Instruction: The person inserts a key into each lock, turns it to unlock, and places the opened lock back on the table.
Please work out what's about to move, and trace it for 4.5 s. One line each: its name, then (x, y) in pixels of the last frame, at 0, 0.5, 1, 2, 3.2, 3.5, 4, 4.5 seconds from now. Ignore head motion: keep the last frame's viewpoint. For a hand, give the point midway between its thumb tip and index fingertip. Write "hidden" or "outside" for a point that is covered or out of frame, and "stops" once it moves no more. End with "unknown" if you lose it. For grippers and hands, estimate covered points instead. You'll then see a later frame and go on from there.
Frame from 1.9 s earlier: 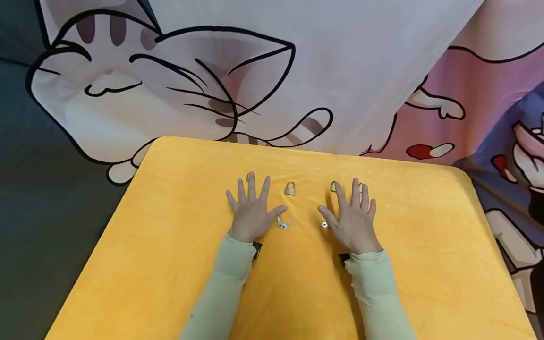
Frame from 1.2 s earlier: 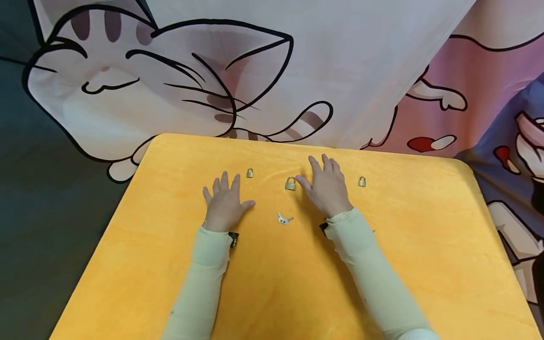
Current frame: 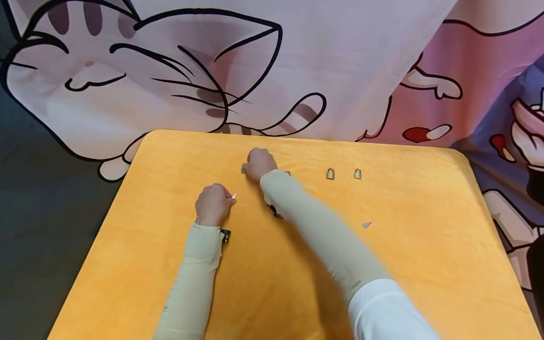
small silver key: (233, 196) (234, 196) (237, 191) (244, 180) stops
left hand: (232, 202) (232, 201) (234, 195) (243, 181) stops

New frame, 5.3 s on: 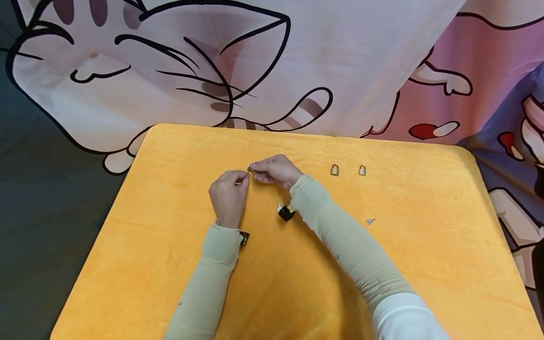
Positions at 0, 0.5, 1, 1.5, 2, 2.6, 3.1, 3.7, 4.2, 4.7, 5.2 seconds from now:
small brass padlock: (251, 170) (253, 170) (251, 170) (249, 171) (247, 169) (238, 166) (245, 166) (249, 167) (248, 167) (247, 166) (239, 163)
right hand: (249, 168) (250, 167) (250, 168) (248, 169) (244, 168) (269, 156) (265, 163) (246, 165) (245, 167) (244, 167) (262, 157)

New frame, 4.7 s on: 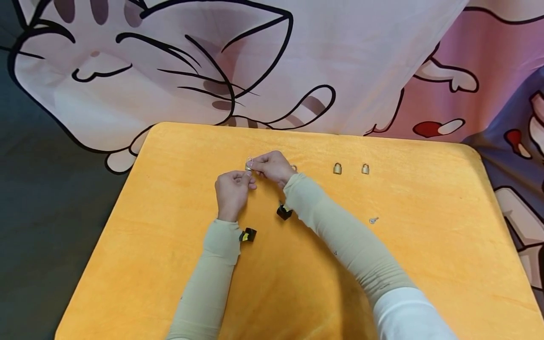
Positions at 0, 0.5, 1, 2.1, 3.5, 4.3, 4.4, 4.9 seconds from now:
bunch of silver keys: (283, 206) (283, 206) (283, 206) (291, 208) (286, 181) stops
left hand: (249, 174) (242, 171) (240, 175) (289, 211) (287, 185) (292, 182) (291, 183) (286, 184)
right hand: (246, 166) (264, 156) (292, 164) (290, 174) (290, 167) (287, 172) stops

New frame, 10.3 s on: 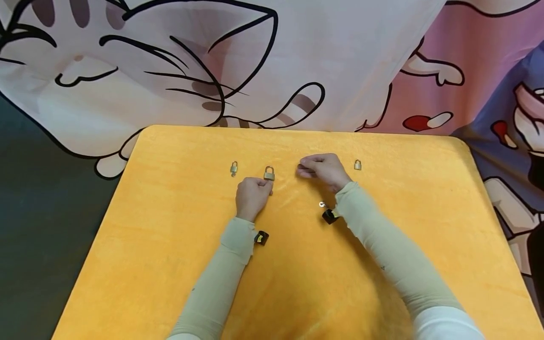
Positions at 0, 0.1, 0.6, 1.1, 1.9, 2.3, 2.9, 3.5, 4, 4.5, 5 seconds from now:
medium brass padlock: (331, 166) (331, 166) (331, 166) (331, 166) (332, 166) (328, 167) (319, 167) (317, 175) (320, 175) stops
round-headed silver key: (323, 204) (323, 204) (323, 204) (323, 204) (325, 205) (322, 207) (336, 195) (335, 193) (333, 196) (327, 194) (323, 191)
left hand: (271, 186) (271, 187) (263, 186) (299, 158) (335, 166) (330, 170) (323, 171) (320, 176) stops
right hand: (301, 161) (309, 161) (341, 177) (346, 199) (325, 208) (324, 209) (337, 195) (335, 193) (333, 195) (328, 192) (326, 189)

